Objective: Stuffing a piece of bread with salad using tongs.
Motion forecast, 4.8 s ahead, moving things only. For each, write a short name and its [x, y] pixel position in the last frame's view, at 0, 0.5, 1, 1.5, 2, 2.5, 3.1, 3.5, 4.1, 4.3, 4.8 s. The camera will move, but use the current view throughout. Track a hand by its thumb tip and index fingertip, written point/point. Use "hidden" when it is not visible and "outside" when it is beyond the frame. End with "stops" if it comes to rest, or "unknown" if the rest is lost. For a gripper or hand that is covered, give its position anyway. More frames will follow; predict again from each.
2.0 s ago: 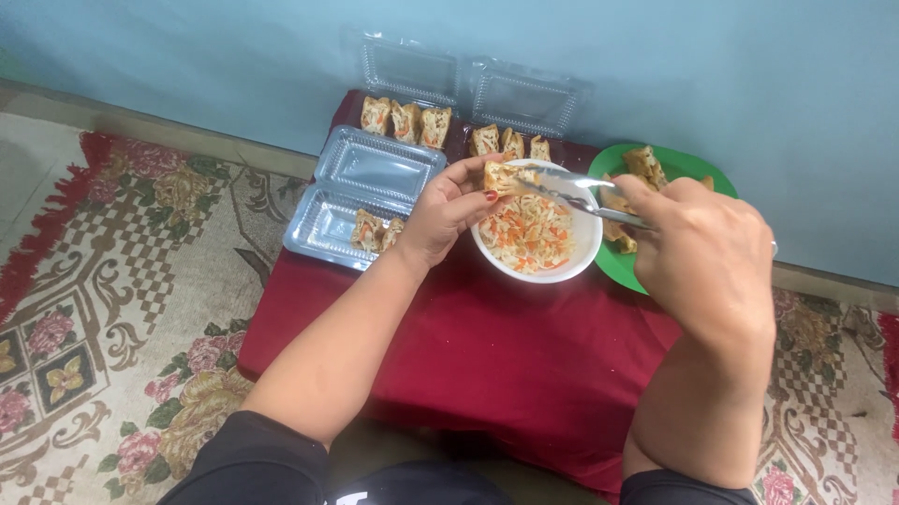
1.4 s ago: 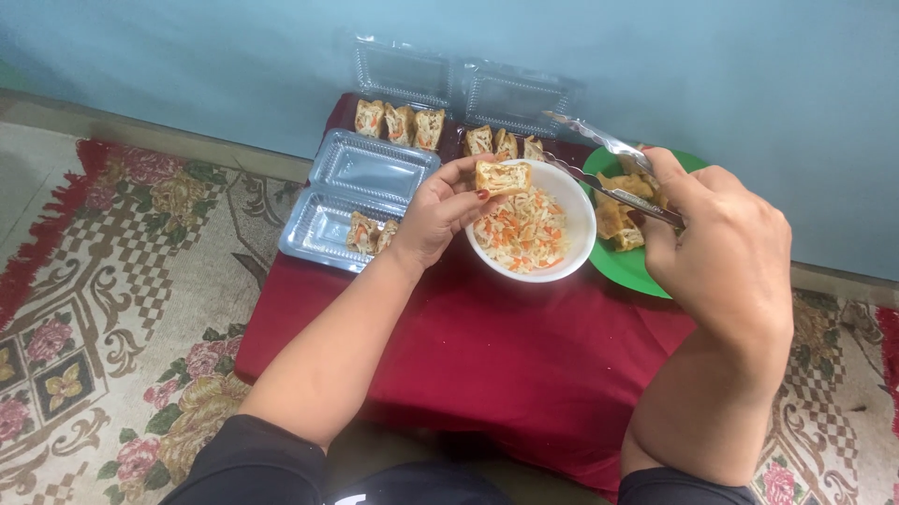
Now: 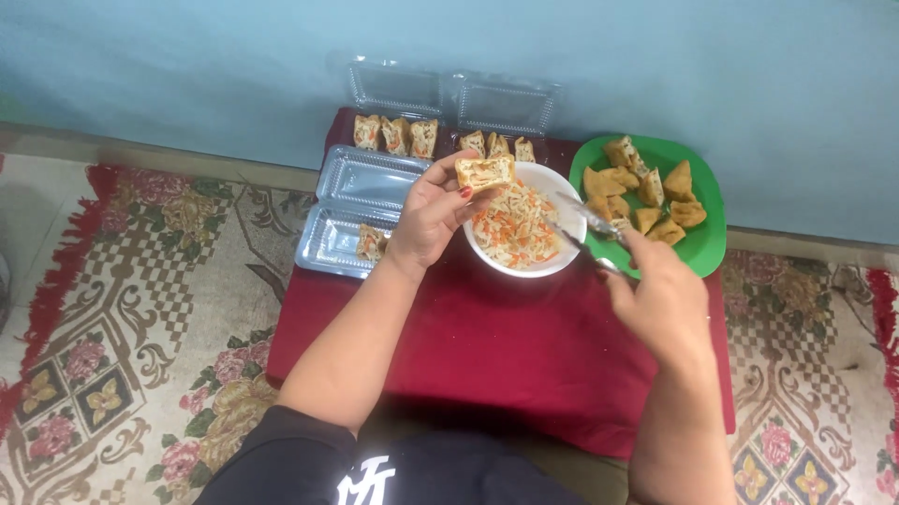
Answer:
golden fried bread pocket: [485, 174] [485, 173] [462, 229] [457, 221] [464, 221] [466, 223] [464, 223] [475, 205] [483, 226] [477, 225] [472, 211]
metal tongs: [600, 240] [601, 258] [574, 259] [579, 246] [576, 233] [597, 259] [589, 264] [592, 264] [567, 260] [579, 254] [610, 253]
left hand: [468, 190]/[472, 152] [473, 189]/[470, 153] [466, 248]/[448, 217] [460, 238]/[443, 209] [464, 240]/[449, 205] [466, 240]/[456, 207] [469, 242]/[455, 209] [486, 233]/[468, 198] [501, 253]/[476, 213] [497, 250]/[473, 210] [491, 239]/[467, 201]
right hand: [610, 280]/[626, 238] [606, 282]/[611, 242] [586, 275]/[581, 247] [579, 257]/[578, 227] [582, 243]/[583, 219] [598, 277]/[602, 241] [594, 283]/[588, 251] [598, 282]/[591, 253] [570, 294]/[577, 253] [588, 291]/[594, 249] [610, 265]/[609, 234]

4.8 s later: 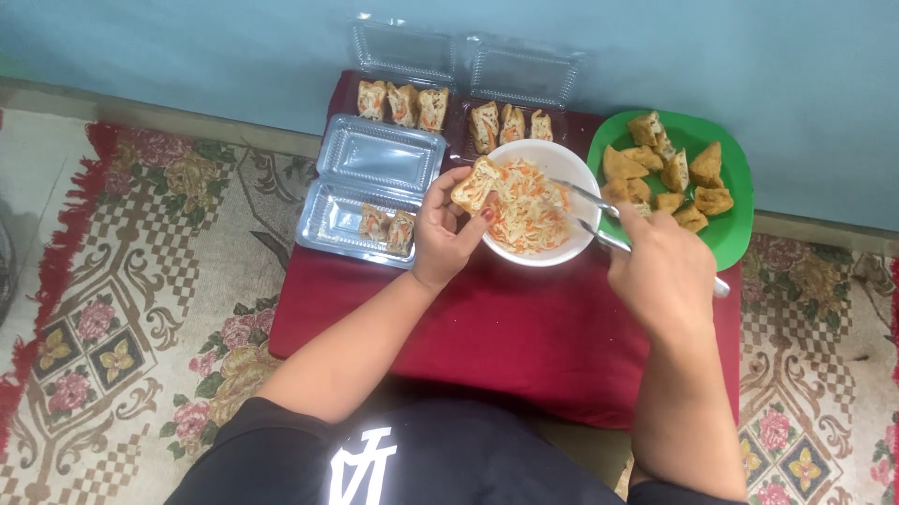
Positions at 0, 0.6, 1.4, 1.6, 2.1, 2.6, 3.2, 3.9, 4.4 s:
metal tongs: [621, 233] [605, 209] [612, 221] [615, 223] [571, 202] [580, 186] [600, 174] [589, 187] [600, 204]
right hand: [620, 245]/[621, 212] [615, 228]/[604, 193] [632, 233]/[611, 212] [630, 233]/[614, 216] [596, 206]/[563, 188] [591, 171]/[564, 162] [610, 169]/[592, 143] [611, 185]/[578, 165] [601, 218]/[601, 194]

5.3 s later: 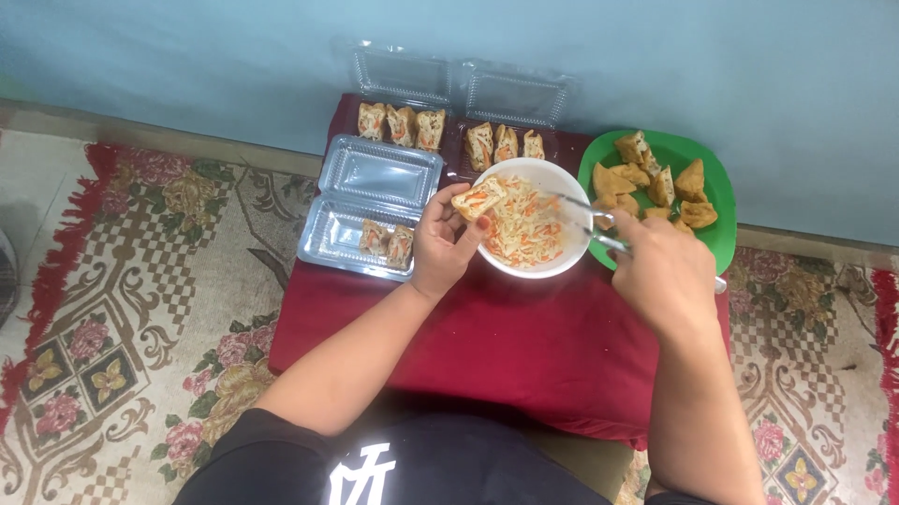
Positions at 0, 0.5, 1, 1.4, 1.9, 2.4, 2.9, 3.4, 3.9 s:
metal tongs: [620, 237] [588, 244] [598, 242] [590, 223] [605, 219] [587, 222] [577, 216] [576, 210] [580, 218]
right hand: [622, 254]/[615, 222] [606, 256]/[583, 231] [613, 252]/[597, 236] [605, 232]/[584, 213] [618, 231]/[603, 210] [590, 242]/[583, 205] [595, 240]/[585, 207] [584, 234]/[581, 208] [588, 240]/[583, 210]

